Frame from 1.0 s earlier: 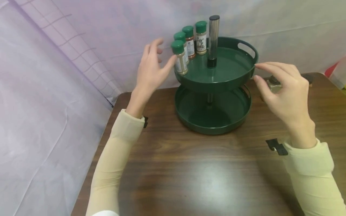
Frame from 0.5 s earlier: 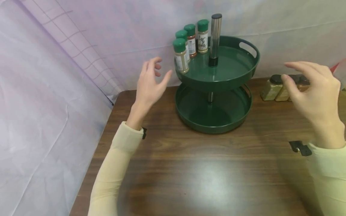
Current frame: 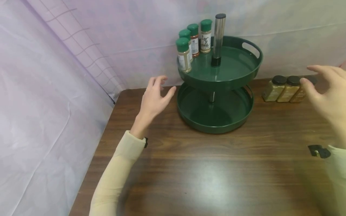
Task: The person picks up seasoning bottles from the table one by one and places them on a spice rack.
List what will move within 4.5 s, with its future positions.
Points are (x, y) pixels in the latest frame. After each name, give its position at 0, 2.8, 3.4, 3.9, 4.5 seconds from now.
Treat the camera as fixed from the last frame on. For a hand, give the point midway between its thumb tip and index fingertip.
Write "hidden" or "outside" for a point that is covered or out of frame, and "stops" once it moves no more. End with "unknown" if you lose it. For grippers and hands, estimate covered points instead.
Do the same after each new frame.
black-capped jar of reddish-brown spice: (301, 91) hidden (276, 88) (253, 89) (243, 91)
left hand: (170, 83) (185, 115) stops

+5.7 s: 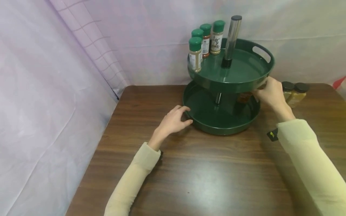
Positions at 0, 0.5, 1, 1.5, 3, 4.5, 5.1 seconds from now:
black-capped jar of yellow spice: (297, 95) (297, 95) (297, 95) (297, 95) (299, 93) (262, 94) (243, 100)
right hand: (253, 88) (267, 79) (296, 78) (303, 85) (308, 87) (269, 87) (245, 92)

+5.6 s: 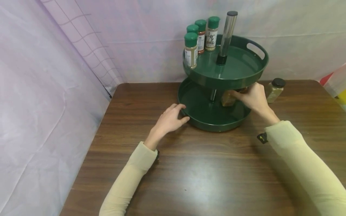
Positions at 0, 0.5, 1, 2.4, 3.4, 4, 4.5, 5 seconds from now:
black-capped jar of green herbs: (275, 90) (275, 90) (275, 90) (273, 91) (274, 91) (284, 82) (271, 85) (253, 92)
right hand: (232, 86) (231, 86) (237, 88) (280, 83) (278, 84) (290, 76) (278, 80) (260, 84)

